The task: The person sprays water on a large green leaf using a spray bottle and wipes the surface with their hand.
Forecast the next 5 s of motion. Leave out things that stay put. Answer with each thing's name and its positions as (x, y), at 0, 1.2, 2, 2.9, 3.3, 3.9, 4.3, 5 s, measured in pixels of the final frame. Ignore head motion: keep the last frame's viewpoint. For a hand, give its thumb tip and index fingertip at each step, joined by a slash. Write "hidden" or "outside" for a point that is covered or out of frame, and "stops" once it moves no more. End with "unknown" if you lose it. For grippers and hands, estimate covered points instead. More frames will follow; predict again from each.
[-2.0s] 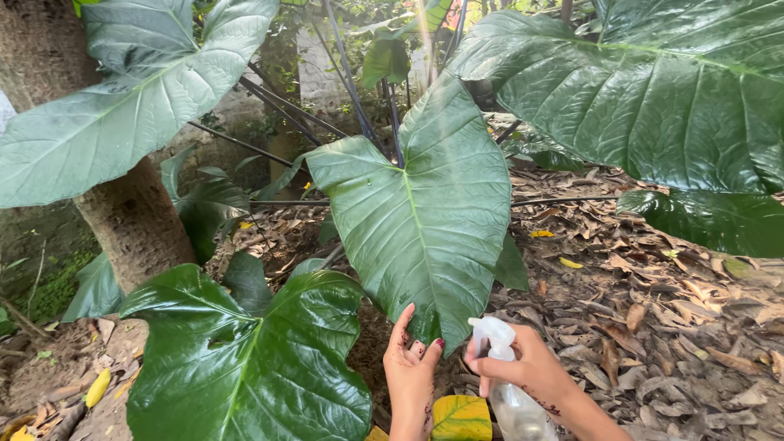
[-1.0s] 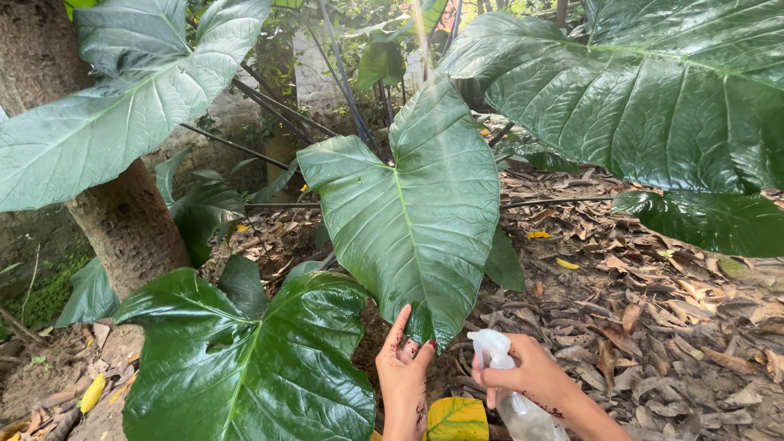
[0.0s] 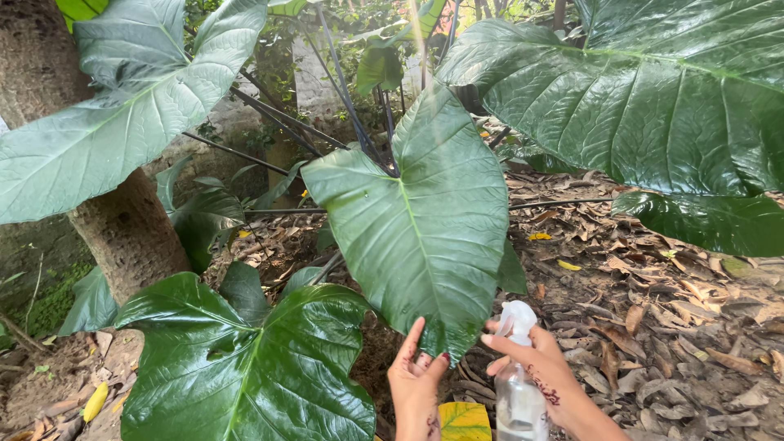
clear spray bottle with white nozzle: (519, 382) (539, 385) (552, 384) (482, 371) (471, 384) (443, 368) (443, 334) (490, 352)
large heart-shaped green leaf: (414, 228) (450, 252) (441, 251) (443, 249) (443, 249) (458, 255) (481, 250) (476, 260)
left hand: (447, 357)/(423, 319) (478, 343)/(427, 318) (469, 351)/(465, 338) (499, 396)/(487, 354) (475, 415)/(477, 378) (451, 392)/(439, 357) (455, 328)/(426, 287) (500, 308)/(489, 313)
right hand: (493, 340)/(493, 330) (517, 376)/(517, 361) (523, 353)/(526, 337) (506, 279)/(541, 269) (458, 302)/(528, 262) (502, 298)/(512, 288) (525, 301)/(536, 292) (527, 299)/(522, 298)

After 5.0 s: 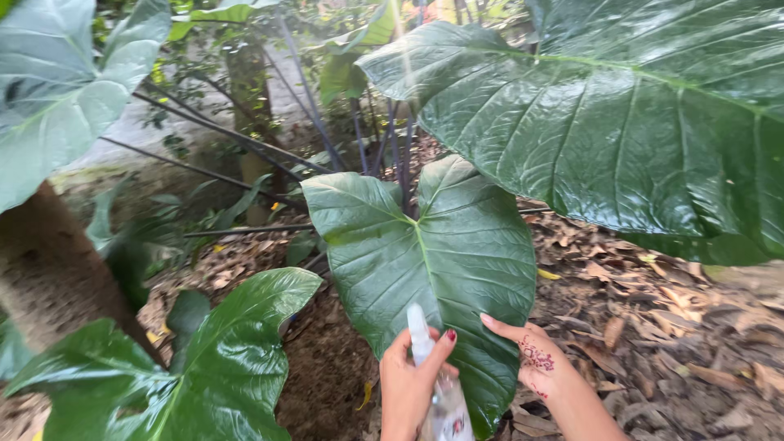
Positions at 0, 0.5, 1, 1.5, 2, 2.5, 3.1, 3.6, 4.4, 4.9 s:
clear spray bottle with white nozzle: (439, 390) (431, 407) (438, 408) (448, 409) (454, 412) (448, 409) (448, 408) (433, 398) (412, 358) (413, 352)
large heart-shaped green leaf: (431, 279) (430, 276) (426, 274) (424, 269) (430, 267) (440, 265) (450, 262) (451, 260) (446, 260) (402, 243)
left hand: (450, 339)/(441, 342) (450, 360)/(445, 377) (451, 367)/(454, 369) (474, 385)/(470, 387) (479, 402)/(481, 388) (476, 401)/(468, 397) (473, 413)/(466, 415) (458, 395)/(455, 382) (444, 354)/(448, 345) (443, 349)/(441, 340)
right hand: (488, 321)/(485, 318) (492, 325)/(495, 320) (487, 324)/(491, 317) (489, 323)/(492, 317) (494, 315)/(498, 308) (507, 309)/(509, 302) (520, 303)/(533, 302) (522, 301)/(555, 308) (545, 351)/(516, 309) (402, 242)/(383, 216)

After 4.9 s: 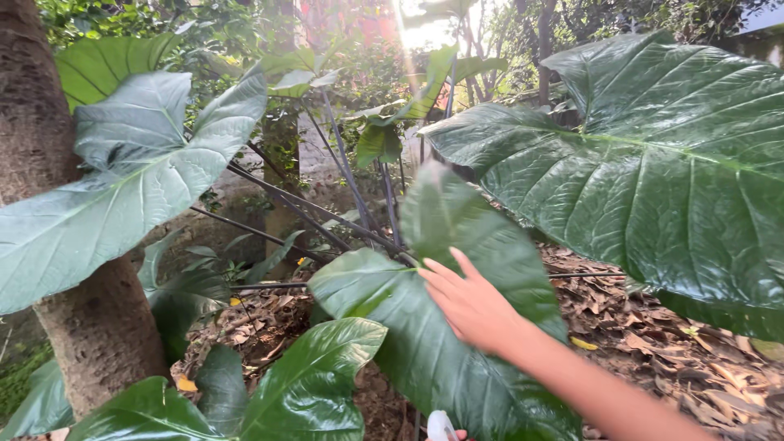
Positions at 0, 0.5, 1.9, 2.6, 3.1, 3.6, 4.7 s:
clear spray bottle with white nozzle: (441, 429) (425, 426) outside outside outside outside outside
left hand: (474, 427)/(469, 416) (462, 427)/(450, 415) (456, 431)/(450, 426) (456, 427)/(448, 430) (457, 427)/(448, 432) outside outside
right hand: (450, 311)/(431, 284) (443, 304)/(439, 265) (442, 303)/(429, 273) (445, 318)/(434, 281) (451, 322)/(439, 284) unknown

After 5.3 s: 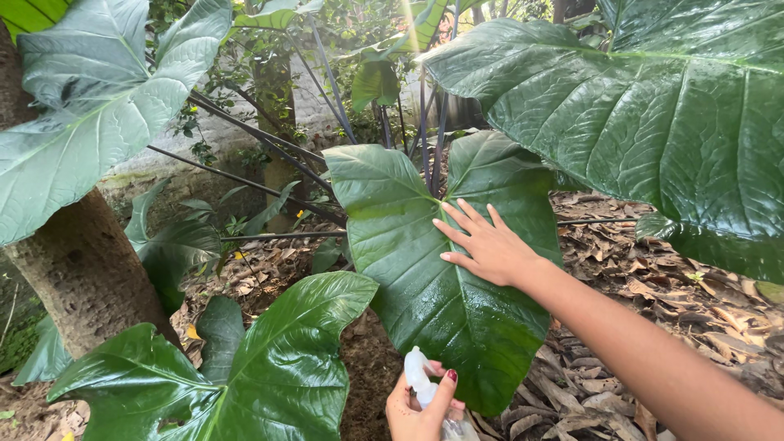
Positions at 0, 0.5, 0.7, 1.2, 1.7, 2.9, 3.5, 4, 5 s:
clear spray bottle with white nozzle: (434, 402) (425, 404) (428, 400) (435, 395) (439, 394) (431, 396) (438, 392) (444, 395) (462, 401)
large heart-shaped green leaf: (452, 257) (456, 258) (462, 257) (466, 266) (476, 280) (479, 283) (467, 283) hidden hidden
left hand: (448, 377)/(441, 374) (438, 374)/(432, 374) (443, 376)/(436, 373) (452, 370)/(445, 371) (454, 367)/(447, 367) (445, 367)/(439, 371) (449, 361)/(441, 364) (458, 361)/(449, 365) (473, 359)/(461, 359)
right hand: (445, 258)/(436, 220) (452, 261)/(443, 223) (457, 261)/(446, 223) (462, 271)/(450, 232) (473, 286)/(461, 247) (473, 286)/(464, 248) (461, 287)/(451, 249) unknown

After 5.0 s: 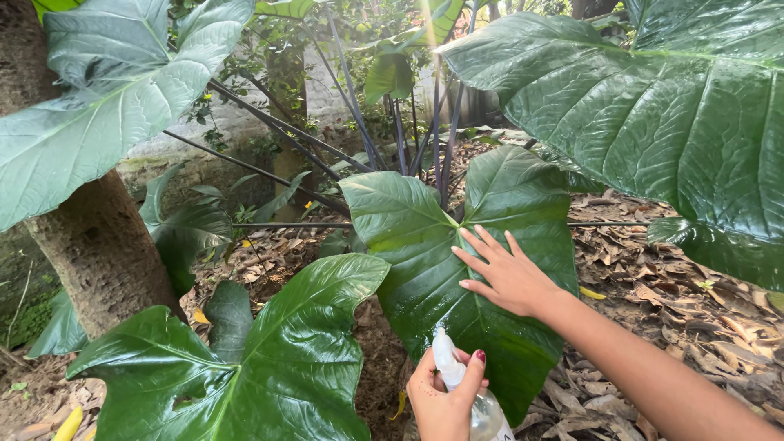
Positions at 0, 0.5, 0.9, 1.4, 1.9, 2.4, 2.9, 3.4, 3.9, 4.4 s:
clear spray bottle with white nozzle: (468, 394) (474, 396) (472, 395) (477, 398) (480, 397) (468, 391) (460, 387) (453, 390) (455, 388) (472, 380)
large heart-shaped green leaf: hidden hidden (472, 282) (472, 280) (471, 281) (478, 284) (488, 281) (492, 278) (487, 280) (483, 283)
left hand: (481, 354)/(468, 354) (484, 351)/(469, 347) (481, 350)/(467, 352) (490, 356)/(482, 361) (496, 361)/(486, 354) (474, 345)/(465, 348) (462, 345)/(453, 339) (449, 344)/(444, 347) (448, 343)/(440, 341) (480, 336)/(468, 332)

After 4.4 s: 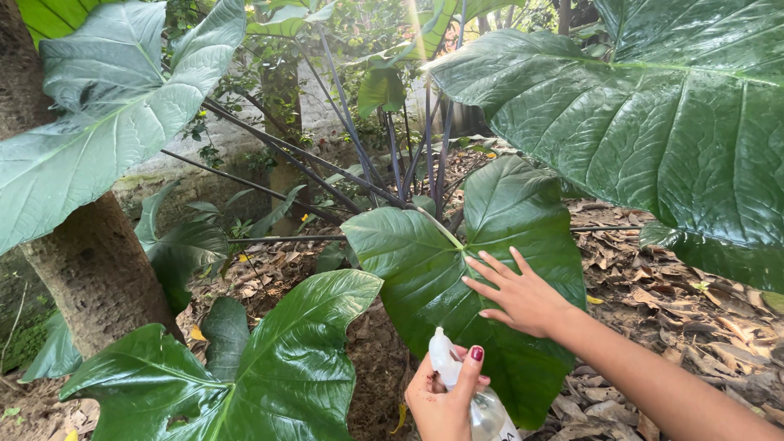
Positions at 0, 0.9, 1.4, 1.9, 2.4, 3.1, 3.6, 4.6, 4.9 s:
clear spray bottle with white nozzle: (468, 394) (475, 365) (457, 355) (480, 344) (470, 347) (456, 343) (465, 350) (461, 351) (461, 356)
large heart-shaped green leaf: (478, 294) (494, 283) (494, 272) (506, 280) (486, 265) (504, 229) (483, 270) (485, 275) (482, 288)
left hand: (475, 349)/(463, 346) (484, 316)/(465, 303) (468, 315)/(450, 307) (491, 307)/(476, 298) (480, 307)/(470, 300) (470, 315)/(460, 304) (480, 326)/(470, 319) (476, 322)/(455, 314) (480, 325)/(457, 317)
right hand: (482, 315)/(462, 276) (472, 289)/(475, 258) (482, 303)/(479, 260) (490, 323)/(493, 279) (488, 311)/(488, 272) (460, 250)/(469, 206) (457, 290)/(470, 241) (479, 305)/(475, 260) (476, 324)/(473, 279)

